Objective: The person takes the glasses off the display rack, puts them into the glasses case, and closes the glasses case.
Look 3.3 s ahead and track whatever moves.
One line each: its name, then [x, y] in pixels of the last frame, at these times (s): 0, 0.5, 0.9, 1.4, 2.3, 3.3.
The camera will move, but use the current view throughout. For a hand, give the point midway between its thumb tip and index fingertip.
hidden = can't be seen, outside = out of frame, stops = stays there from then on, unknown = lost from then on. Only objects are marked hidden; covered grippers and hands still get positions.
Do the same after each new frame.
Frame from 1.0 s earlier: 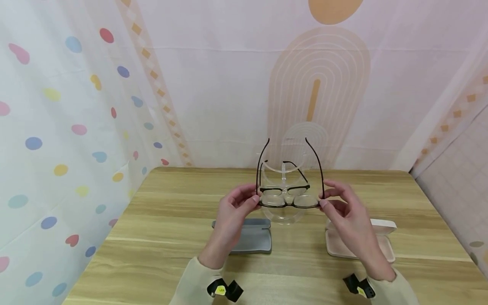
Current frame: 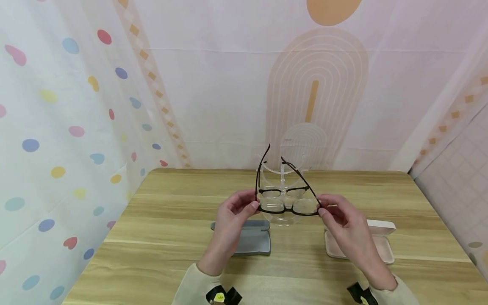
right hand: [306, 204] [305, 207] [305, 209] [304, 211] [302, 213] [301, 214]

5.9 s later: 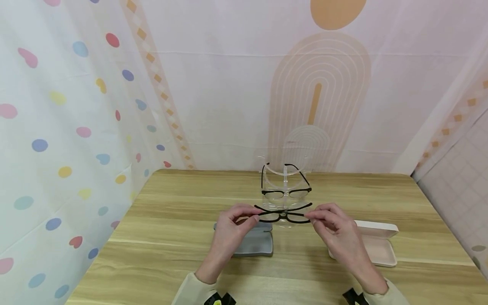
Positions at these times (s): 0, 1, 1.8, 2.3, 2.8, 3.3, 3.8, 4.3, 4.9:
black-framed glasses: [283, 214] [270, 215] [255, 223] [251, 230] [247, 235] [245, 239] stops
left hand: [249, 214] [233, 216] [219, 219] [216, 222] [212, 227] [210, 231] [210, 235] stops
right hand: [298, 218] [284, 216] [272, 222] [268, 227] [262, 232] [260, 236] stops

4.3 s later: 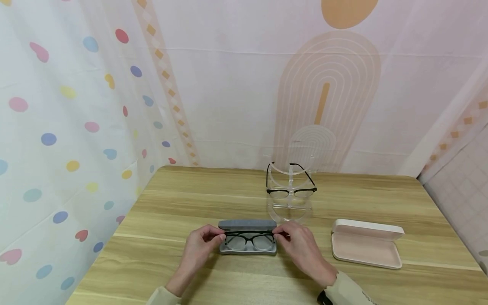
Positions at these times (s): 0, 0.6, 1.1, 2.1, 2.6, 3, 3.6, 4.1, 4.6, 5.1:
left hand: [214, 234] [214, 234] [213, 233] [213, 233] [213, 233] [212, 233] [204, 219] [211, 219] [212, 221] [213, 223]
right hand: [263, 234] [261, 233] [262, 232] [262, 233] [263, 234] [265, 233] [270, 221] [262, 219] [258, 220] [259, 225]

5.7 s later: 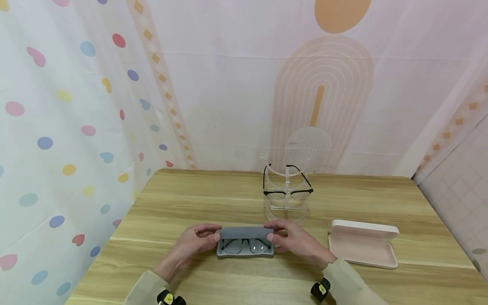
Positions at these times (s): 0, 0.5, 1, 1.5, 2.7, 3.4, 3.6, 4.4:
left hand: [210, 230] [210, 232] [210, 235] [210, 236] [211, 240] [202, 218] [204, 215] [220, 205]
right hand: [254, 230] [255, 233] [254, 234] [255, 235] [253, 243] [263, 231] [269, 227] [294, 204]

